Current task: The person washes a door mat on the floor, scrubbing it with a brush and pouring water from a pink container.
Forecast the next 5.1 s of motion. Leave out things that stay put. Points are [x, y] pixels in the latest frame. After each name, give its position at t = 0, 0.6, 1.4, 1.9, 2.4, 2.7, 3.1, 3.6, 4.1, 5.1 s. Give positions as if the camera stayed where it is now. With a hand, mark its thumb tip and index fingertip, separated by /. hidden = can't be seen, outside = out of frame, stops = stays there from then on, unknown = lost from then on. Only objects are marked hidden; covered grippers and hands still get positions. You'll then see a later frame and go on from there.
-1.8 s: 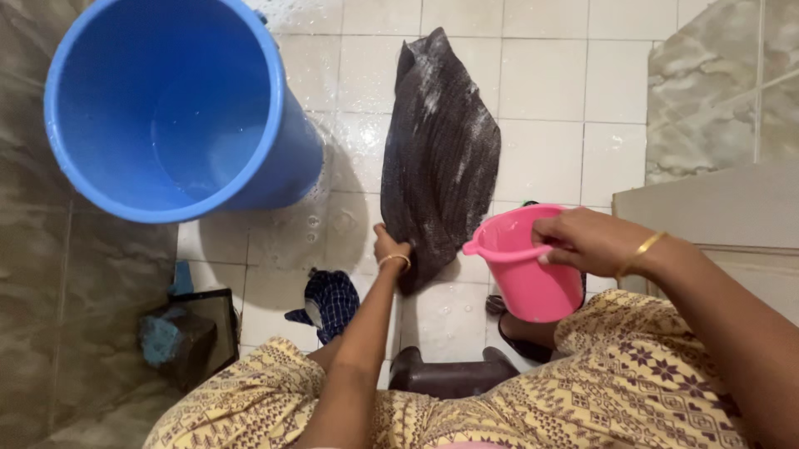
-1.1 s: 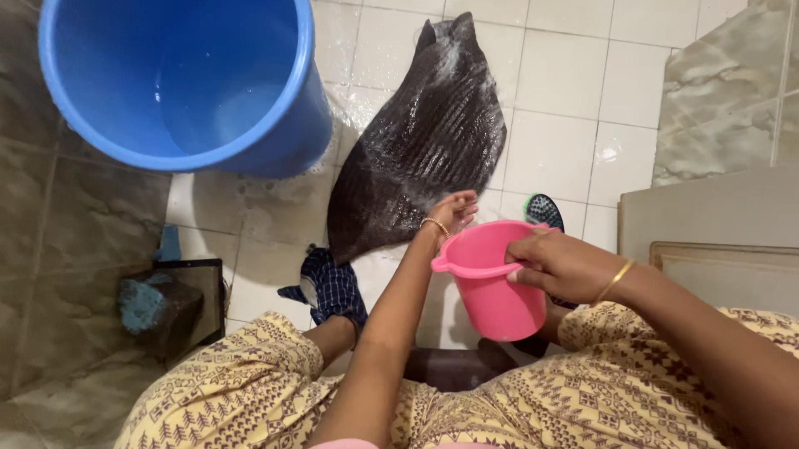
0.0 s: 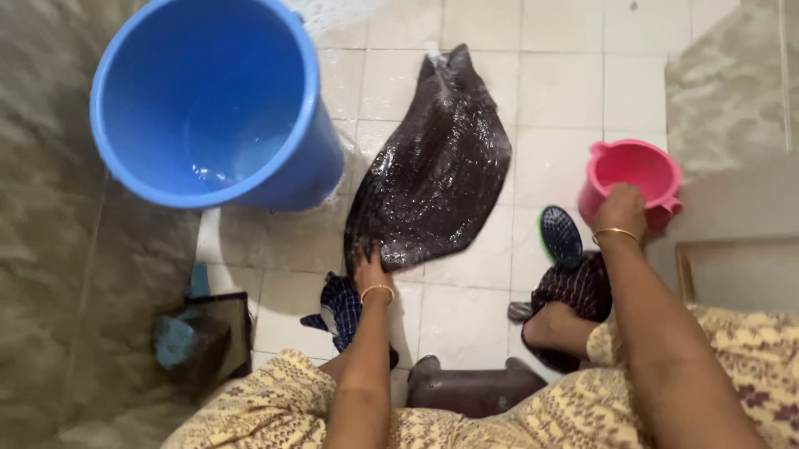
dark brown door mat: [432, 172] [448, 176] [429, 57] [410, 33] [441, 25] [464, 165] [462, 199] [464, 196] [454, 179] [454, 179]
pink plastic mug: [630, 185] [602, 190] stops
dark scrub brush with green bristles: [559, 236] [559, 236] [559, 236] [559, 236] [559, 236] [559, 236] [577, 264] [559, 241] [426, 243] [437, 112]
left hand: [392, 277]/[373, 243] [399, 261]/[411, 252] outside [311, 42]/[318, 22] [338, 39]/[355, 1] [437, 282]/[447, 264] [459, 326]/[460, 318] [467, 326]/[458, 313] [474, 272]/[403, 270] [444, 254]/[400, 231]
right hand: [612, 195]/[617, 192] [461, 275]/[464, 225] [535, 72]/[528, 54] unknown

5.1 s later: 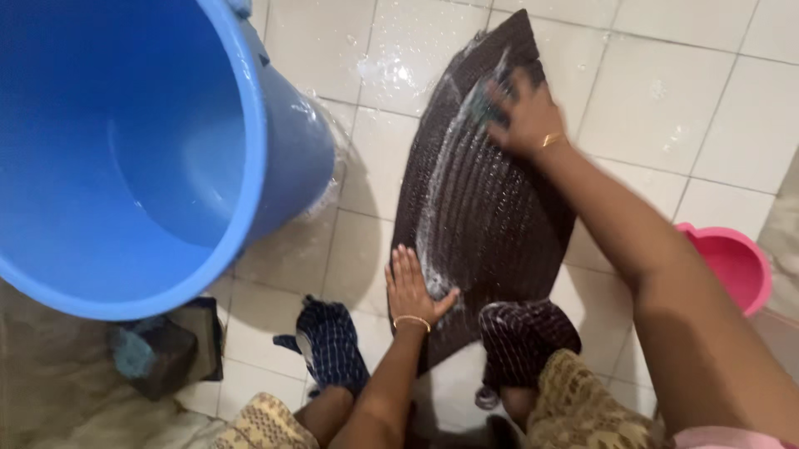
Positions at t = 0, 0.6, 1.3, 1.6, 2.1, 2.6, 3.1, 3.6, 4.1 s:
dark scrub brush with green bristles: [497, 100] [507, 72] [508, 65] [447, 220] [496, 202] [542, 205] stops
left hand: [458, 293]/[409, 255] [461, 298]/[413, 258] [461, 302]/[414, 262] [461, 300]/[415, 258] [455, 294]/[409, 253] [470, 301]/[422, 253] [471, 297]/[422, 251] [470, 297]/[425, 252] [320, 324]/[316, 328]
right hand: [484, 144]/[503, 94] [488, 114]/[496, 70] [486, 107]/[511, 57] [464, 249]/[438, 216] [495, 229]/[489, 190] [546, 299]/[554, 295] [544, 331]/[550, 316] [521, 338]/[530, 324] [549, 310]/[550, 289]

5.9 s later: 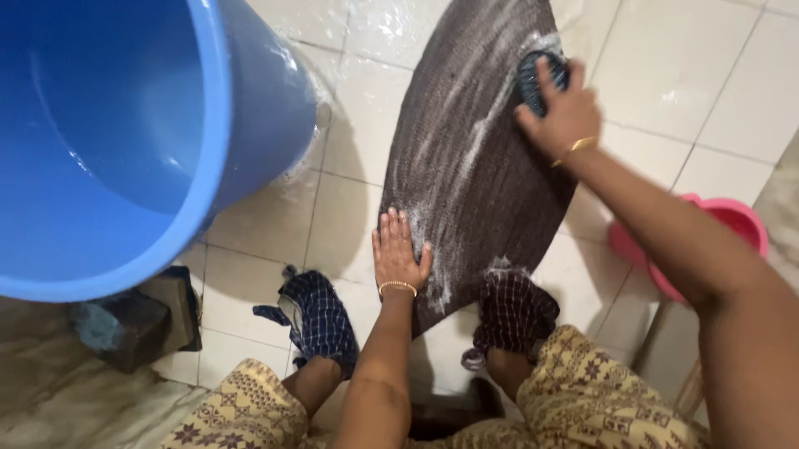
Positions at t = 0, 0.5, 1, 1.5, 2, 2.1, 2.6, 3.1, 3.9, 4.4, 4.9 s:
dark scrub brush with green bristles: [543, 81] [539, 28] [517, 29] [463, 80] [502, 19] outside [435, 64] [399, 135] [426, 120] [420, 208] [450, 120]
left hand: [425, 244]/[400, 212] [425, 241]/[400, 208] [417, 254]/[391, 222] [417, 251]/[390, 220] [418, 252]/[392, 221] [418, 253]/[393, 222] [417, 250]/[391, 218] [407, 253]/[380, 221] [426, 143]/[397, 92] [421, 225]/[385, 180] [455, 133]/[409, 76]
right hand: [519, 119]/[551, 76] [523, 61]/[545, 8] [497, 58]/[517, 5] [461, 100]/[459, 53] [485, 53]/[509, 4] [485, 26]/outside [437, 90]/[432, 43] [408, 179]/[387, 122] [450, 187]/[464, 156] [454, 192]/[465, 164] [462, 194]/[478, 162]

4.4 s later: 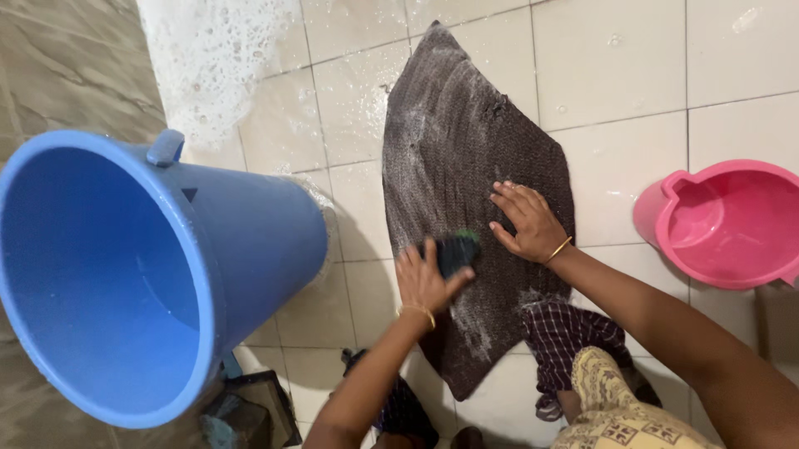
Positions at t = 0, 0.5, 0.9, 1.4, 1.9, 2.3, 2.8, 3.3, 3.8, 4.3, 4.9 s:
dark scrub brush with green bristles: [454, 253] [447, 166] [491, 231] [513, 258] [495, 80] [542, 203] [517, 253] [457, 83] [456, 175] [439, 278] [422, 231]
left hand: [472, 267]/[428, 234] [469, 172]/[411, 143] [506, 254]/[469, 205] [531, 281]/[494, 228] [521, 103]/[471, 72] [555, 230]/[530, 180] [529, 285]/[510, 228] [481, 97]/[426, 78] [465, 195]/[437, 152] [452, 287]/[418, 242] [433, 247]/[390, 211]
right hand: [492, 225]/[493, 195] [501, 224]/[503, 190] [551, 219]/[545, 194] [566, 207]/[569, 188] [574, 233]/[581, 218] [575, 234]/[582, 219] [574, 232]/[582, 219] [573, 230]/[580, 217] [548, 233]/[555, 216] [548, 224]/[555, 207] [555, 223]/[563, 207]

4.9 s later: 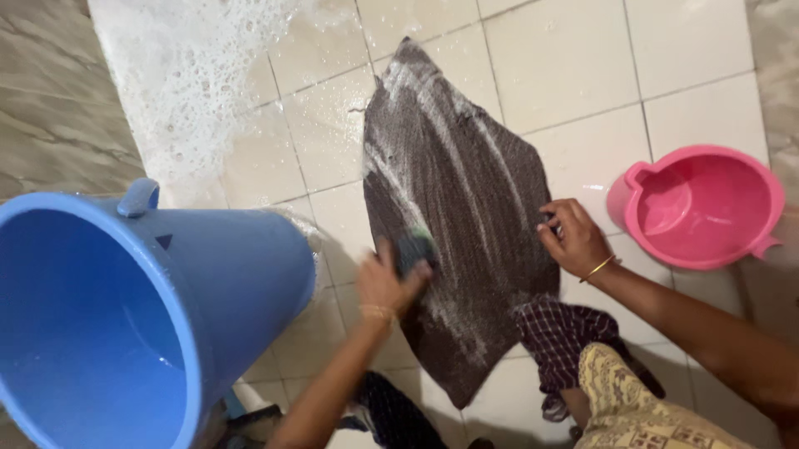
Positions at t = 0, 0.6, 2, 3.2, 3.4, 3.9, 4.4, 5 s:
dark scrub brush with green bristles: [413, 253] [377, 139] [433, 175] [478, 276] [452, 178] [423, 163] [414, 97] [389, 156]
left hand: [424, 267]/[381, 238] [405, 156]/[355, 148] [455, 195]/[422, 153] [470, 293]/[465, 251] [438, 200]/[437, 161] [457, 234]/[392, 189] [448, 264]/[381, 210] [447, 265]/[433, 175]
right hand: [540, 227]/[544, 209] [533, 221]/[537, 203] [453, 201]/[430, 154] [492, 295]/[474, 265] [467, 202]/[450, 169] [446, 186]/[416, 161] [420, 132]/[408, 100] [404, 157]/[391, 127]

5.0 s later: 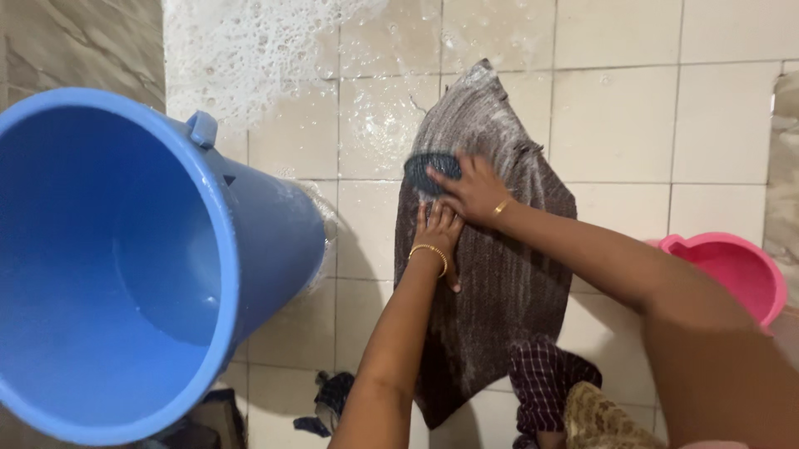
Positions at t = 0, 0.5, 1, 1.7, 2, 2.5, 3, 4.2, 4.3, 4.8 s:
dark scrub brush with green bristles: [432, 172] [470, 116] [484, 199] [552, 226] [575, 216] [568, 195] [452, 246] [467, 230] [471, 233] [493, 246]
left hand: [454, 293]/[465, 203] [451, 295]/[466, 204] [457, 292]/[472, 203] [487, 384]/[465, 292] [486, 376]/[461, 284] [490, 378]/[462, 286] [494, 385]/[466, 292] [509, 367]/[446, 298] [511, 363]/[438, 304] [478, 384]/[436, 299]
right hand: [448, 177]/[443, 145] [458, 150]/[463, 118] [484, 228]/[480, 193] [523, 259]/[545, 218] [535, 254]/[549, 212] [519, 221]/[555, 182] [460, 261]/[474, 217] [479, 266]/[463, 226] [476, 268]/[469, 226] [489, 288]/[486, 249]

